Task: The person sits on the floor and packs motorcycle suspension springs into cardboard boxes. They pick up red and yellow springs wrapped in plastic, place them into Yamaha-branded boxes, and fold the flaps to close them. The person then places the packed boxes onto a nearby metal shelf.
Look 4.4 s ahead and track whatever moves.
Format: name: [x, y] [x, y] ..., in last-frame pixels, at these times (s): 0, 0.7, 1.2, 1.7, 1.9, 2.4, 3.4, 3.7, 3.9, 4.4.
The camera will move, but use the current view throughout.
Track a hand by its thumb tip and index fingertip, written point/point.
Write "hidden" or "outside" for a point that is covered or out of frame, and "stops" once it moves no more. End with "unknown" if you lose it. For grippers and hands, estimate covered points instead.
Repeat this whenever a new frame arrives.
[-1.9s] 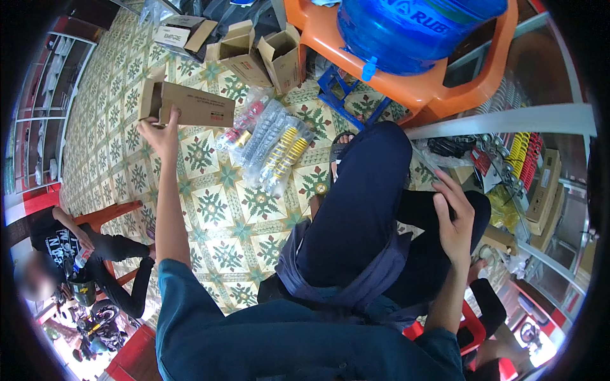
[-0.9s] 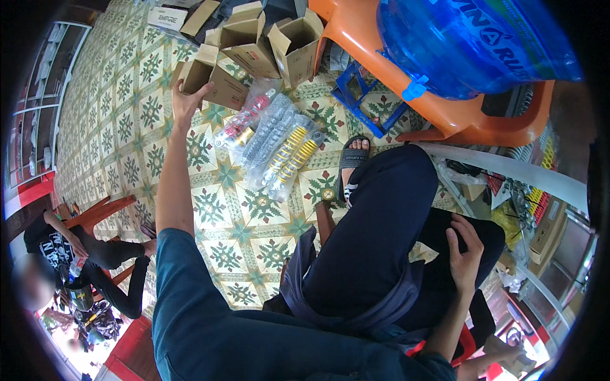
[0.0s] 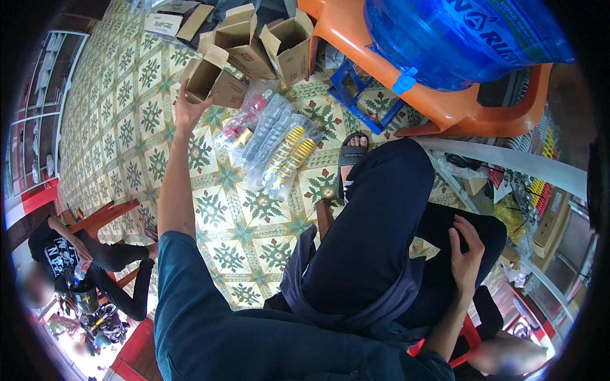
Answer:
long Yamaha cardboard box: [551, 222] [551, 222] [551, 222] [551, 222] [551, 222] [556, 222] [543, 234] [536, 245] [532, 249] [508, 250]
left hand: [214, 96]/[187, 81] [215, 89]/[181, 78] [206, 87]/[166, 85] [285, 182]/[277, 152] [306, 193]/[298, 157] [367, 222]/[359, 174] [367, 222]/[379, 197] [394, 259]/[416, 235] [395, 232]/[418, 212] [462, 287]/[486, 276]
right hand: [455, 231]/[456, 223] [456, 232]/[458, 225] [461, 238]/[464, 231] [510, 260]/[517, 256] [531, 248]/[536, 261] [537, 223]/[542, 242] [529, 245]/[524, 235] [519, 266]/[516, 248] [512, 271]/[512, 257] [477, 285]/[481, 269]

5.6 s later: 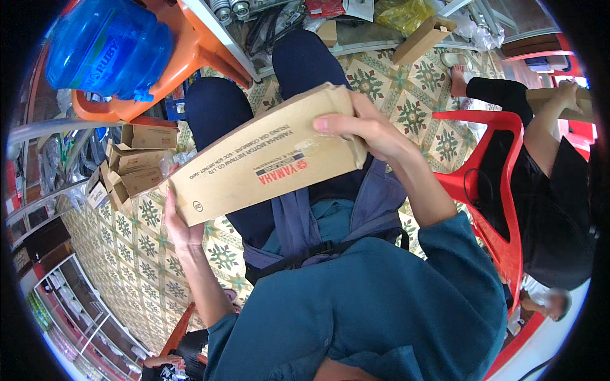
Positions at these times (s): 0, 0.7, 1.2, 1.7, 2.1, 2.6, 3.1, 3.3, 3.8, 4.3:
long Yamaha cardboard box: [267, 155] [254, 162] [259, 166] [258, 163] [252, 159] [253, 160] [258, 161] [259, 163] [265, 164] [255, 158]
left hand: [166, 189]/[177, 168] [164, 195]/[177, 173] [159, 195]/[173, 174] [158, 193]/[172, 174] [158, 198]/[172, 177] [160, 198]/[171, 175] [166, 201]/[174, 176] [164, 203]/[171, 179] [161, 198]/[167, 175] [163, 197]/[174, 179]
right hand: [320, 124]/[307, 109] [338, 125]/[312, 108] [376, 103]/[382, 78] [351, 152]/[347, 142] [328, 126]/[329, 93] [320, 130]/[320, 122] [321, 128]/[302, 113] [332, 127]/[314, 110] [382, 102]/[373, 94] [370, 109]/[363, 104]

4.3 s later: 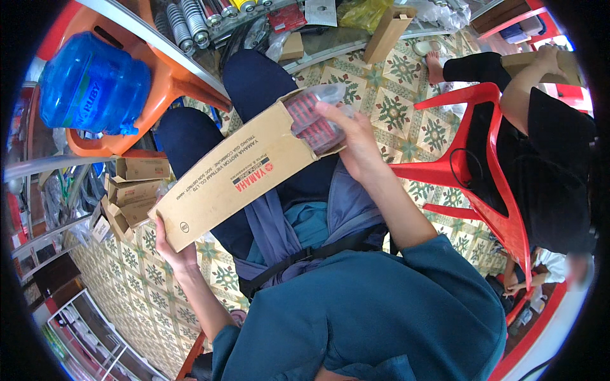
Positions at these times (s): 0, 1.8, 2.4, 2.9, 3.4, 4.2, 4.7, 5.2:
long Yamaha cardboard box: [235, 174] [235, 175] [239, 173] [237, 173] [238, 174] [237, 171] [244, 164] [232, 166]
pair of plastic-wrapped red springs: [316, 116] [320, 113] [325, 103] [323, 106] [320, 97] [392, 83] [458, 71] [385, 99]
left hand: [154, 219]/[163, 202] [155, 222]/[163, 204] [158, 222]/[165, 203] [158, 223]/[164, 205] [159, 226]/[166, 206] [157, 218]/[164, 202] [162, 211]/[171, 196] [151, 210]/[141, 190]
right hand: [323, 106]/[320, 103] [327, 102]/[324, 90] [334, 84]/[332, 79] [329, 92]/[322, 87] [320, 83]/[317, 78] [455, 61]/[451, 54] [570, 94]/[560, 66] unknown

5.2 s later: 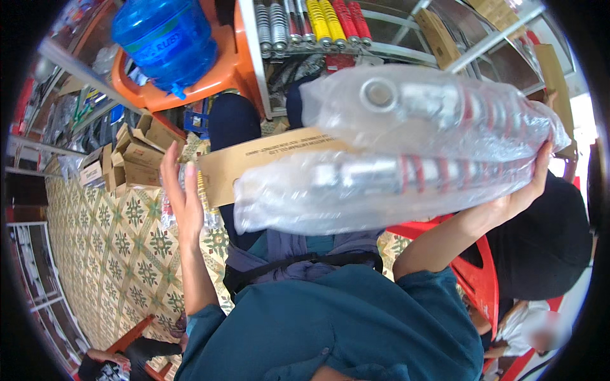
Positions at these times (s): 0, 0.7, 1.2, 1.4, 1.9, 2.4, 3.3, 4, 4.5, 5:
long Yamaha cardboard box: [272, 157] [272, 157] [272, 157] [265, 163] [272, 174] [263, 165] [280, 174] [297, 143] [243, 121] [234, 76]
pair of plastic-wrapped red springs: [415, 148] [231, 210] [193, 244] [191, 226] [226, 201] [238, 197] [202, 179] hidden hidden hidden
left hand: [187, 166]/[177, 146] [242, 243]/[259, 195] [197, 268]/[199, 232] [196, 231]/[194, 213] [230, 195]/[228, 187] [243, 195]/[227, 185] [200, 167]/[194, 164] [261, 186]/[250, 120] [223, 179]/[172, 128] [233, 156]/[157, 94]
right hand: [549, 151]/[541, 116] [234, 167]/[233, 152] [237, 172]/[238, 137] [267, 169]/[266, 127] [272, 176]/[271, 124] [260, 156]/[265, 113] [307, 193]/[279, 125] [353, 147]/[348, 100] [290, 120]/[289, 74] [255, 83]/[262, 20]

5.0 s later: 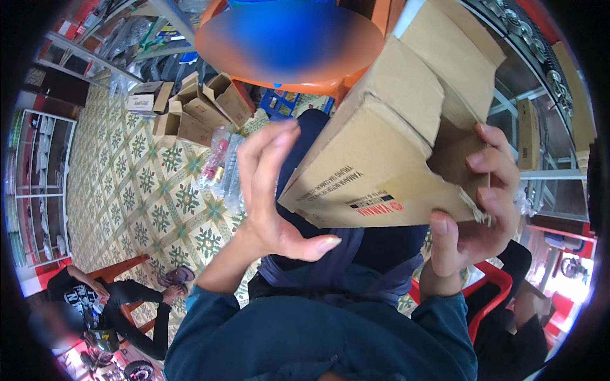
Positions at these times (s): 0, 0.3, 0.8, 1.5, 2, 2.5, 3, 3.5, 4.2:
long Yamaha cardboard box: [391, 157] [413, 119] [369, 159] [333, 166] [212, 135] [233, 146] [250, 147] [255, 140] [264, 140]
left hand: [348, 239]/[296, 137] [340, 257]/[350, 106] [318, 245]/[284, 141] [311, 234]/[286, 171] [116, 144]/[126, 111] [157, 170]/[158, 134] [177, 177]/[171, 132] [185, 180]/[179, 137] [198, 177]/[193, 151]
right hand: [427, 221]/[484, 180] [405, 262]/[458, 236] [415, 266]/[468, 229] [394, 235]/[452, 160] [363, 156]/[364, 113] [340, 199]/[346, 140] [352, 184]/[365, 127] [347, 171]/[371, 137] [358, 170]/[364, 152]

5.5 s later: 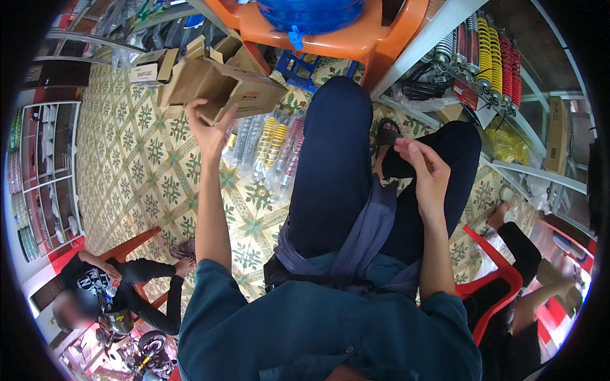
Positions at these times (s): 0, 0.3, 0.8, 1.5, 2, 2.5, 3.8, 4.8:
long Yamaha cardboard box: [229, 90] [255, 72] [257, 73] [248, 79] stops
left hand: [233, 108]/[205, 100] [263, 88]/[242, 78] [261, 87]/[244, 74] [242, 107]/[218, 100] [291, 203]/[279, 194] [265, 171]/[254, 162] [316, 165]/[310, 153] [253, 192]/[247, 187]
right hand: [413, 145]/[403, 141] [415, 153]/[408, 149] [407, 147]/[401, 145] [405, 148]/[399, 146] [403, 149]/[398, 147] [399, 153]/[396, 149] [392, 143]/[384, 144] [406, 144]/[400, 143]

